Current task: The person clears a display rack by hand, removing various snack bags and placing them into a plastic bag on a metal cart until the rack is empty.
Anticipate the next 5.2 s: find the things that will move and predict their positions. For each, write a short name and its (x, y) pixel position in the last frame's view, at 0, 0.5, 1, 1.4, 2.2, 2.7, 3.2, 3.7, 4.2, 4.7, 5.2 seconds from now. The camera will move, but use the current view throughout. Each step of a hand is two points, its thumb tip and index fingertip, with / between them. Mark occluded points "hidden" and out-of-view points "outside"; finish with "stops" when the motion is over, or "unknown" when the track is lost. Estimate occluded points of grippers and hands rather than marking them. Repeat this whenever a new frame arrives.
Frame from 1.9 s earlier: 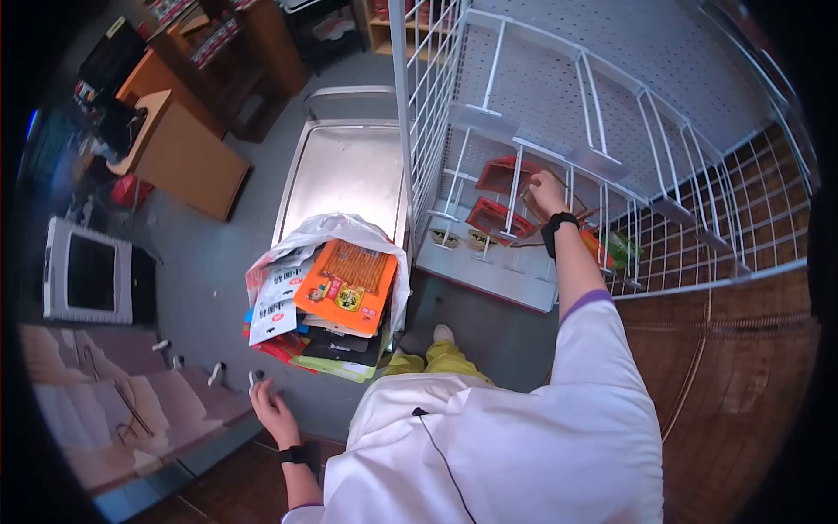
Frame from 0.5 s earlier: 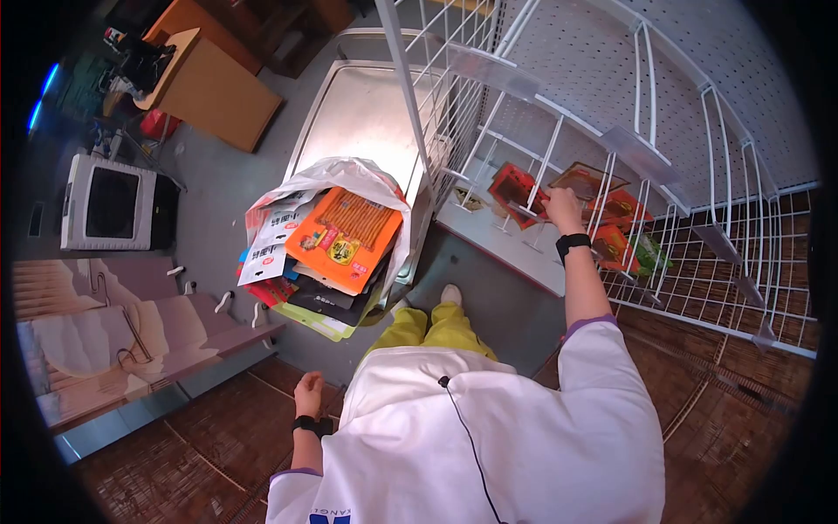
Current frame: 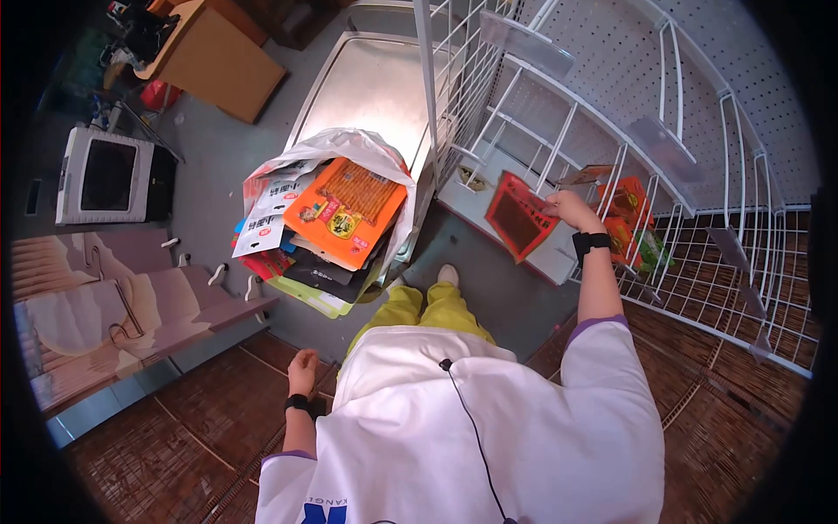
red snack packets: (520, 215) (532, 208) (523, 241) (463, 282) (351, 184) (348, 205) stops
amber-brown snack packets: (585, 177) (585, 177) (585, 177) (585, 177) (585, 177) (585, 177) (579, 178) (566, 203) (561, 217) (548, 210) (531, 242)
left hand: (312, 358)/(313, 352) (314, 350)/(313, 344) (234, 291)/(237, 285) (296, 181)/(305, 171) (317, 147)/(335, 141) (302, 186)/(319, 172) (263, 247)/(269, 235) (266, 314)/(269, 303) (277, 300)/(282, 295) (280, 317)/(284, 310) (273, 304)/(278, 297)
right hand: (543, 212)/(549, 209) (547, 212)/(549, 206) (544, 242)/(543, 239) (488, 301)/(498, 299) (361, 239)/(359, 231) (397, 270)/(401, 248) (587, 190)/(587, 184) (578, 174)/(583, 176) (567, 203)/(571, 202) (563, 197)/(566, 199) (551, 231)/(554, 235)

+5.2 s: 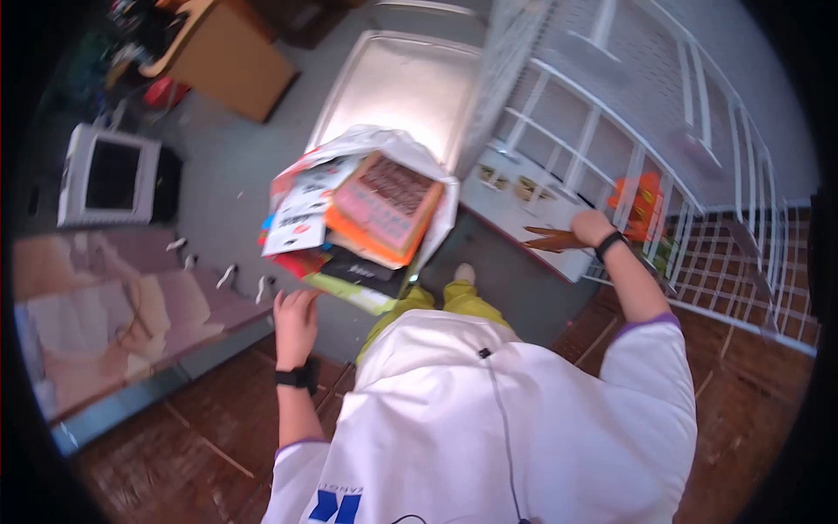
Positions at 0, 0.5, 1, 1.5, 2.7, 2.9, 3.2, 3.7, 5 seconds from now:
amber-brown snack packets: (553, 240) (505, 273) (339, 186) (333, 217) (370, 208) (387, 197) (383, 196) (389, 199) (384, 206)
left hand: (311, 302)/(317, 295) (279, 208)/(281, 190) (315, 144)/(316, 139) (307, 172)/(310, 160) (341, 159)/(362, 135) (342, 153)/(362, 137) (337, 163)/(353, 153) (349, 163)/(366, 144) (371, 353)/(375, 343)
right hand: (577, 228)/(579, 232) (538, 270)/(544, 269) (373, 274)/(362, 238) (343, 279)/(336, 252) (376, 270)/(377, 250) (386, 241)/(388, 242) (328, 208)/(332, 207) (347, 230)/(344, 195) (651, 188)/(651, 186)

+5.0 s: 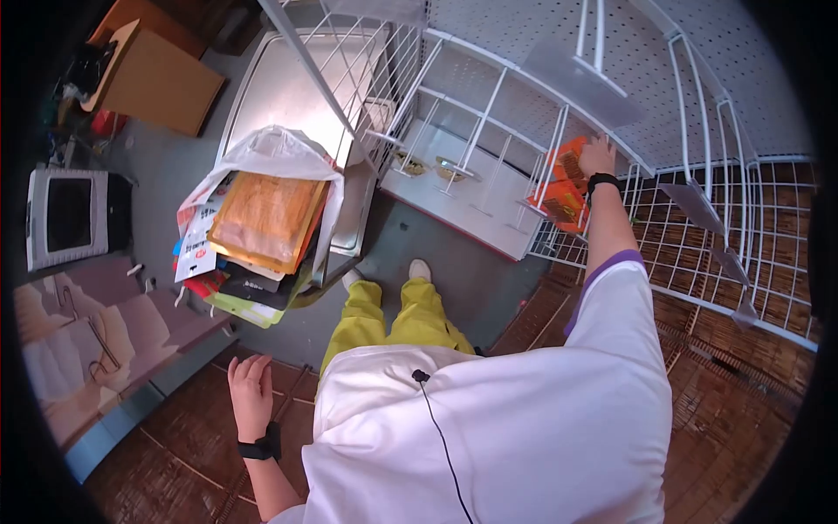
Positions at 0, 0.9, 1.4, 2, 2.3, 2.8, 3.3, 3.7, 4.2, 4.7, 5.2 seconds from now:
bright orange snack packets: (564, 183) (551, 199) (539, 241) (522, 238) (511, 255) (374, 305) (199, 244) (219, 200) (255, 190) (249, 209) (249, 209)
left hand: (264, 367)/(266, 357) (276, 356)/(278, 342) (276, 352)/(278, 340) (280, 347)/(282, 334) (241, 322)/(239, 311) (202, 189)/(203, 163) (209, 179)/(217, 160) (205, 168)/(211, 159) (202, 183)/(201, 178) (202, 195)/(202, 170) (191, 260)/(184, 246)
right hand: (585, 151)/(586, 150) (565, 190)/(568, 189) (559, 217)/(561, 216) (555, 237)/(554, 236) (548, 255)/(549, 259) (411, 314)/(406, 304) (207, 300)/(202, 292) (220, 245)/(216, 238) (220, 202)/(216, 192) (290, 250)/(289, 228) (622, 250)/(624, 240)

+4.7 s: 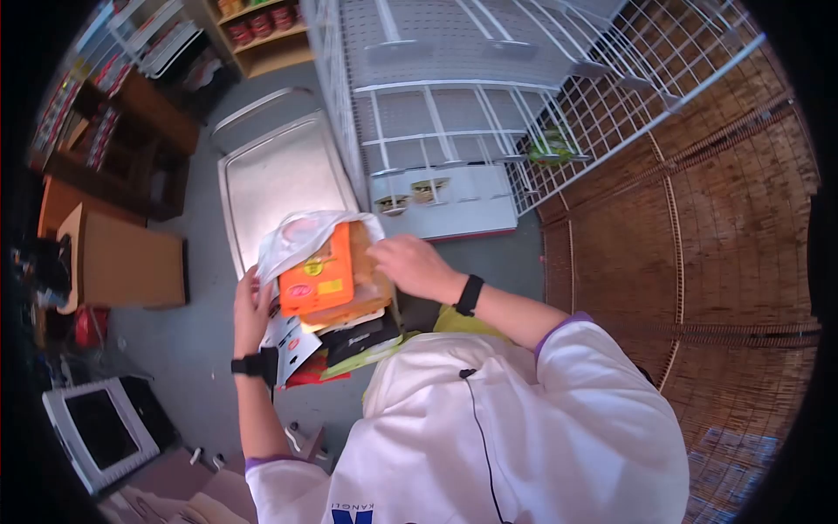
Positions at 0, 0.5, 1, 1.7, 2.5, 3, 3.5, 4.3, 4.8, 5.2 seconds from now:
green snack packets: (550, 147) (550, 147) (548, 151) (551, 177) (537, 223) (328, 251) (285, 320) (279, 307) (275, 311) (281, 306)
left hand: (267, 287)/(255, 268) (285, 354)/(270, 346) (351, 418)/(340, 414) (375, 385)/(368, 380) (258, 324)/(245, 314) (260, 306)/(253, 293) (240, 297)/(238, 295) (238, 313)/(234, 305) (241, 318)/(237, 312) (238, 326)/(233, 318)
right hand: (383, 271)/(374, 254) (577, 141)/(573, 135) (549, 135)/(548, 136) (567, 163)/(569, 166) (558, 207)/(556, 206) (375, 236)/(340, 229) (329, 357)/(321, 352) (299, 326)/(296, 323) (295, 325)/(277, 327) (295, 323)/(293, 319)

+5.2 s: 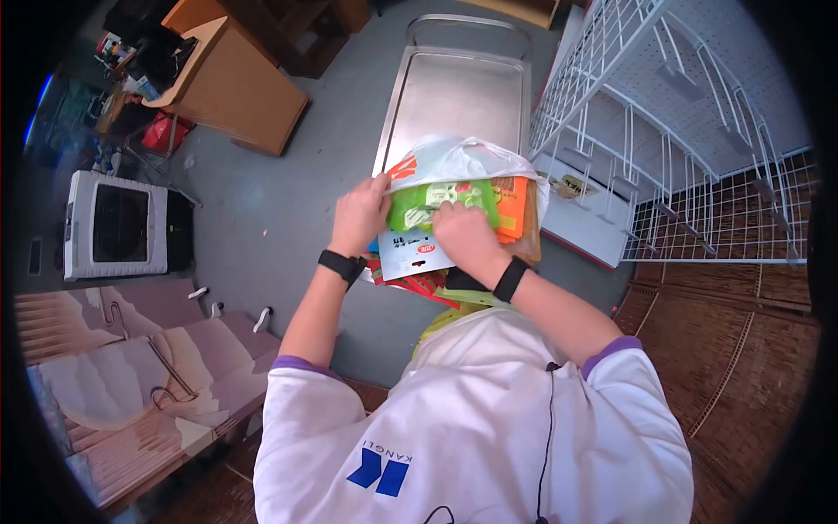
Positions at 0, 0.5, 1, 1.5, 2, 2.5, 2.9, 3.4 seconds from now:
left hand: (384, 197)/(384, 186) (388, 211)/(388, 197) (448, 276)/(456, 247) (497, 321)/(508, 300) (506, 318)/(511, 290) (502, 314)/(507, 285) (495, 325)/(506, 298) (488, 336)/(508, 306)
right hand: (449, 228)/(448, 224) (423, 248)/(403, 214) (556, 266)/(552, 254) (577, 309)/(576, 294) (611, 377)/(608, 379) (598, 339)/(594, 341) (575, 325)/(573, 324) unknown

